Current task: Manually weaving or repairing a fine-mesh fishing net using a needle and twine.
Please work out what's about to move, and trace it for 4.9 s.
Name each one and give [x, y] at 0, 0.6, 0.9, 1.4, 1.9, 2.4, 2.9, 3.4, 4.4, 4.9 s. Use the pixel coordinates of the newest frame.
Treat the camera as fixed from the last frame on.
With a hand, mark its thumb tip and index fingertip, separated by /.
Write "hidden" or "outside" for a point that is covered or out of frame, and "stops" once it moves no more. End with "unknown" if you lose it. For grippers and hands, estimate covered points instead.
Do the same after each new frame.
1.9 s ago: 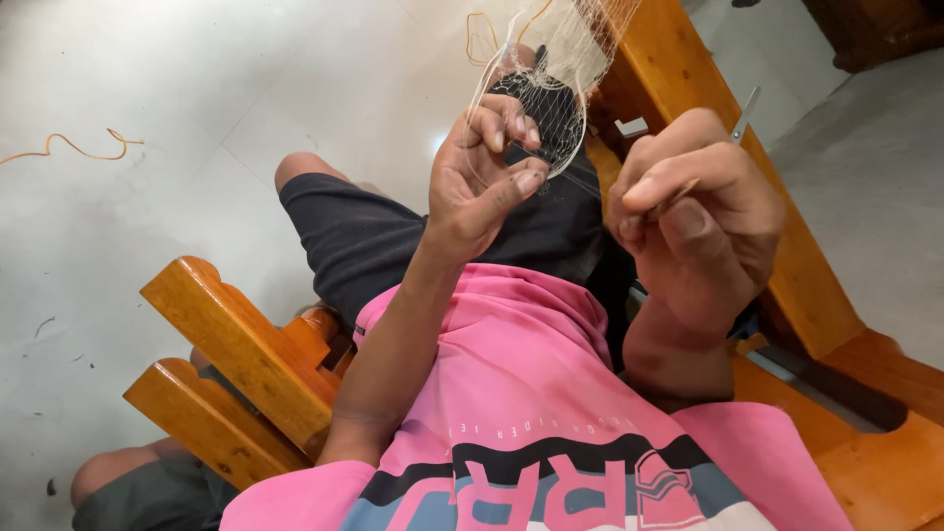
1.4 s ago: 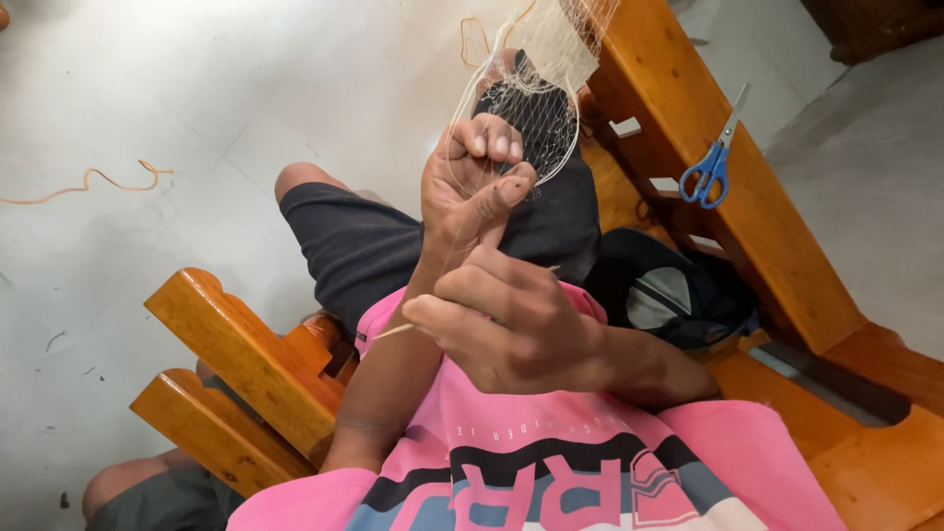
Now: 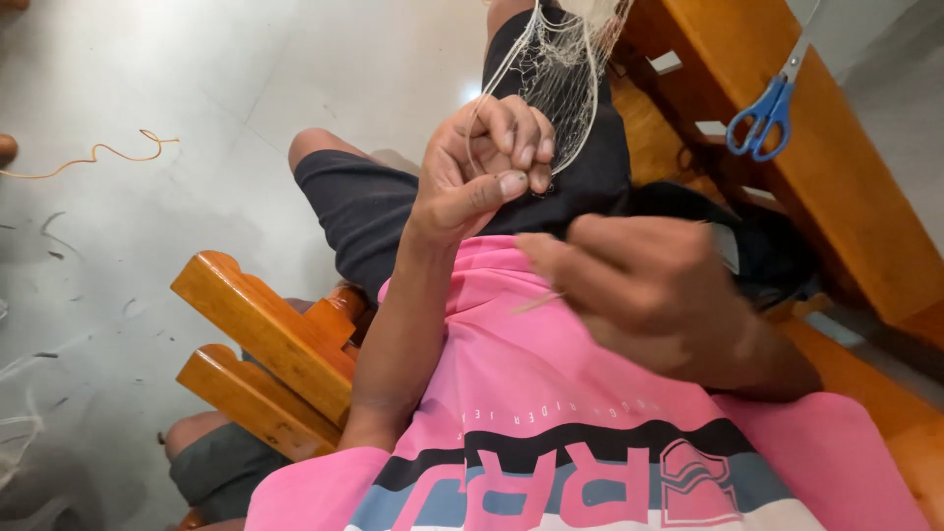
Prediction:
white fine-mesh fishing net: [558, 81] [558, 83] [555, 87] [549, 86] [537, 74] [544, 67] [540, 70] [541, 68] [561, 48] [559, 34]
thin wooden netting needle: [549, 299] [506, 298] [505, 303] [470, 289] [471, 279] [482, 307] [520, 318] [527, 257] [539, 136] [501, 124]
left hand: [523, 177]/[507, 153] [515, 178]/[492, 154] [515, 181]/[493, 161] [508, 173]/[486, 148] [490, 137]/[468, 132] [487, 170]/[470, 156] [492, 142]/[468, 153] [466, 112]/[478, 146] [487, 111]/[500, 152] [490, 113]/[513, 142]
right hand: [559, 265]/[525, 245] [497, 246]/[506, 269] [501, 260]/[488, 265] [480, 244]/[451, 234] [456, 255]/[449, 222] [465, 273]/[456, 256] [477, 273]/[446, 267] [633, 193]/[622, 70] [567, 135]/[556, 131] [531, 144]/[512, 106]

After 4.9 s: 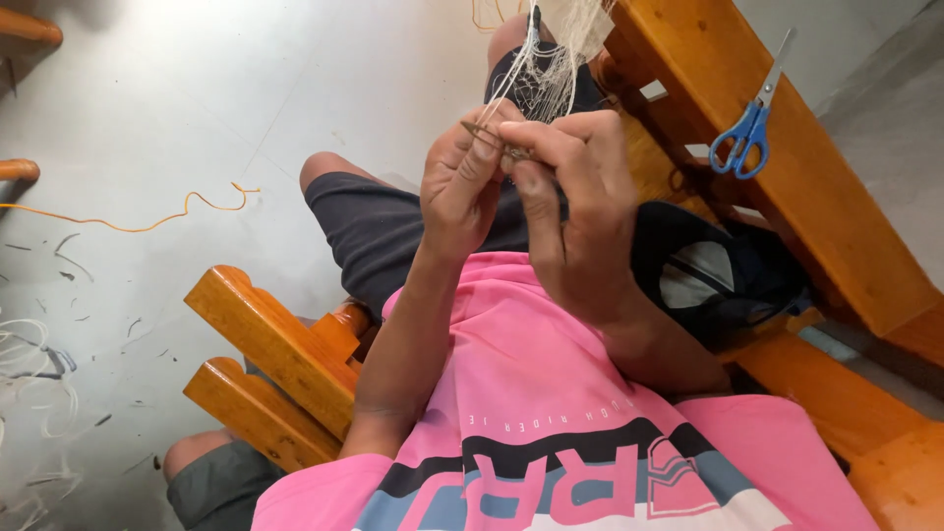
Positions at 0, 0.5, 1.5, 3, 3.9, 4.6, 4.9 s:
white fine-mesh fishing net: [552, 66] [549, 77] [546, 75] [534, 84] [524, 86] [538, 98] [535, 106]
thin wooden netting needle: [501, 143] [717, 189] [531, 242] [512, 237] [511, 202] hidden hidden
left hand: [492, 134]/[513, 160] [505, 135]/[513, 174] [504, 138]/[526, 169] [491, 135]/[519, 162] [493, 131]/[516, 161] [500, 128]/[500, 152] [496, 137]/[491, 152]
right hand: [527, 159]/[511, 128] [682, 205]/[696, 153] [516, 195]/[549, 155] [505, 197]/[545, 176] [509, 162]/[537, 111] [780, 178]/[723, 181] [568, 234]/[573, 211]

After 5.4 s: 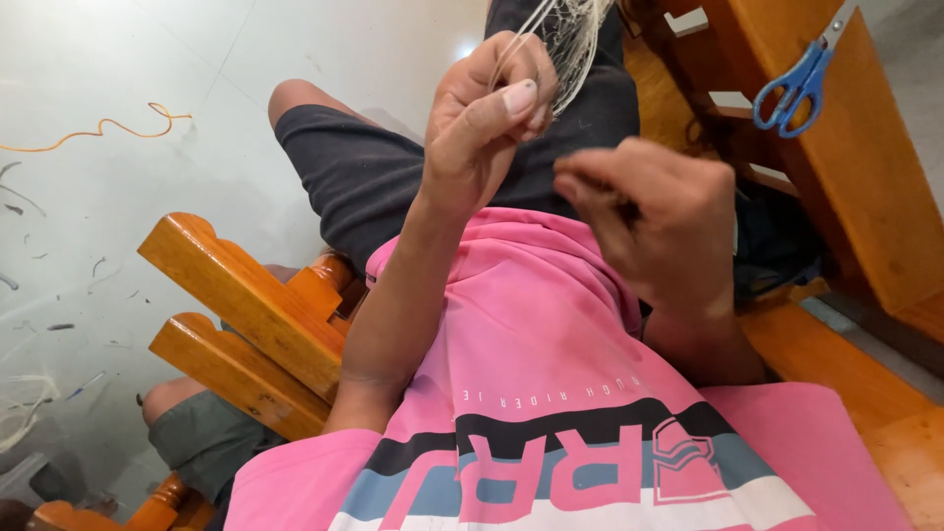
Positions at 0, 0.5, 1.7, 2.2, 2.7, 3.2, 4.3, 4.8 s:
white fine-mesh fishing net: [569, 41] [573, 46] [546, 14] [561, 20] [588, 12] [536, 8] [520, 16] [534, 13]
thin wooden netting needle: hidden hidden hidden hidden [454, 282] [526, 304] [498, 357] [475, 370]
left hand: [526, 93]/[517, 110] [539, 108]/[514, 122] [471, 38]/[481, 72] [511, 44]/[497, 60] [553, 82]/[555, 74] [448, 39]/[474, 53] [454, 167]/[439, 82] [453, 91]/[453, 85]
right hand: [561, 173]/[562, 170] [513, 266]/[492, 241] [561, 214]/[550, 208] [550, 226]/[539, 216] [436, 230]/[404, 233] [469, 280]/[438, 278] [426, 330]/[392, 339] [453, 334]/[411, 332]

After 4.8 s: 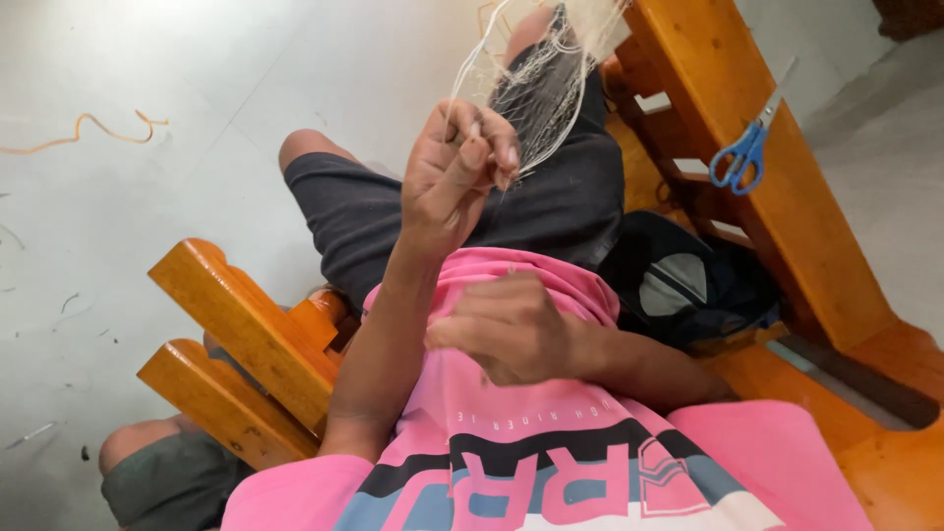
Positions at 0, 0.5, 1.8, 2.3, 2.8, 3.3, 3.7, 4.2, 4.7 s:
white fine-mesh fishing net: [543, 89] [547, 90] [556, 86] [551, 82] [556, 80] [553, 82] [549, 99] [560, 105] [564, 103]
thin wooden netting needle: [487, 372] hidden [621, 194] [598, 198] [592, 200] [580, 198] hidden hidden hidden
left hand: [476, 142]/[475, 137] [476, 152]/[473, 148] [489, 171]/[502, 156] [486, 174]/[501, 152] [488, 150]/[505, 149] [485, 147]/[502, 149] [481, 143]/[491, 144] [486, 147]/[490, 149] [487, 148]/[484, 139]
right hand: [470, 337]/[430, 338] [830, 215]/[819, 198] [552, 138]/[561, 139] [562, 139]/[549, 126] [538, 147]/[543, 141] [536, 150]/[527, 133] [609, 128]/[576, 128] [793, 75]/[775, 93] [646, 344]/[818, 158]

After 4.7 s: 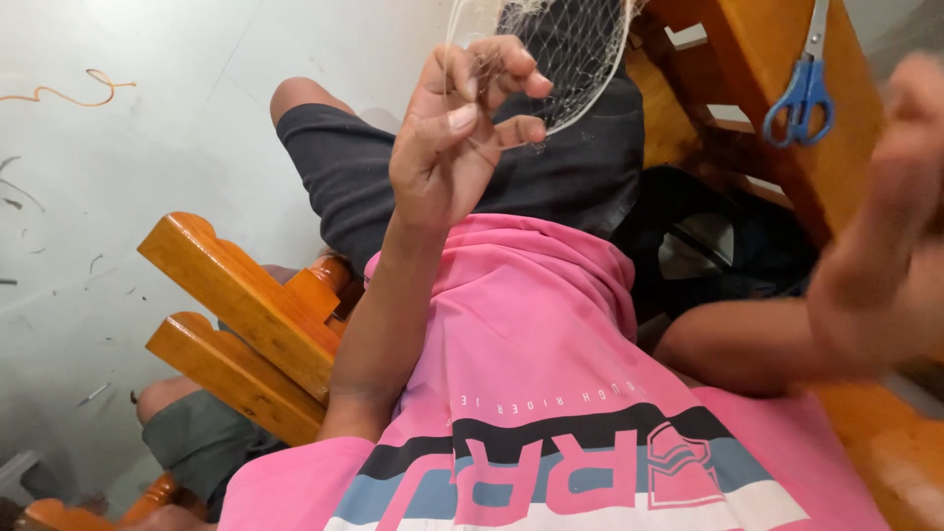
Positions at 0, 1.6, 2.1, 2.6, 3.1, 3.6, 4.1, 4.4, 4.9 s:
white fine-mesh fishing net: [568, 52] [539, 18] [514, 10] [548, 40] [549, 10] [584, 29] [570, 36] [588, 32] [588, 39]
thin wooden netting needle: hidden [632, 49] [538, 73] [568, 89] [594, 104] [729, 206] [602, 297] [550, 334] [538, 313]
left hand: [474, 113]/[471, 102] [437, 158]/[475, 122] [508, 165]/[492, 108] [396, 198]/[462, 101] [430, 221]/[484, 116] [395, 174]/[501, 118] [525, 145]/[495, 107] [536, 152]/[492, 115] [524, 141]/[489, 109]
right hand: [659, 336]/[895, 117] [539, 51]/[565, 62] [483, 67]/[471, 48] [606, 202]/[599, 214] [533, 98]/[560, 109] [733, 136]/[707, 120] [600, 168]/[626, 161] [518, 292]/[477, 296] [492, 308]/[450, 320]

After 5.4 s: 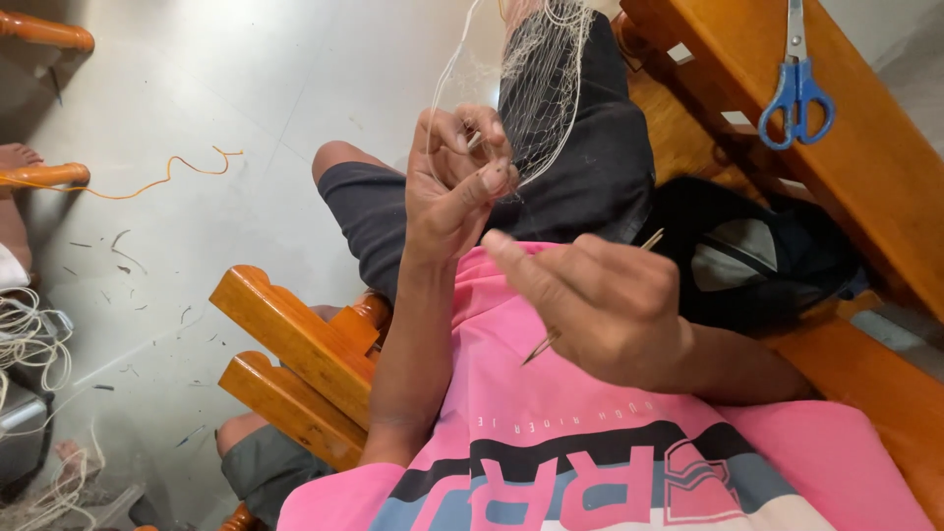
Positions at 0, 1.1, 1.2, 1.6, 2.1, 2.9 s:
white fine-mesh fishing net: [540, 81] [539, 103] [542, 104] [546, 106] [536, 99] [522, 99]
thin wooden netting needle: [583, 307] [580, 248] [562, 264] [518, 283] [504, 283] [515, 293]
left hand: [502, 172]/[460, 154] [489, 178]/[461, 167] [491, 179]/[465, 164] [491, 182]/[484, 152] [464, 133]/[462, 150] [444, 146]/[452, 154]
right hand: [543, 266]/[497, 244] [531, 219]/[522, 214] [515, 234]/[503, 225] [509, 228]/[482, 242] [473, 235]/[458, 217] [472, 238]/[459, 236]

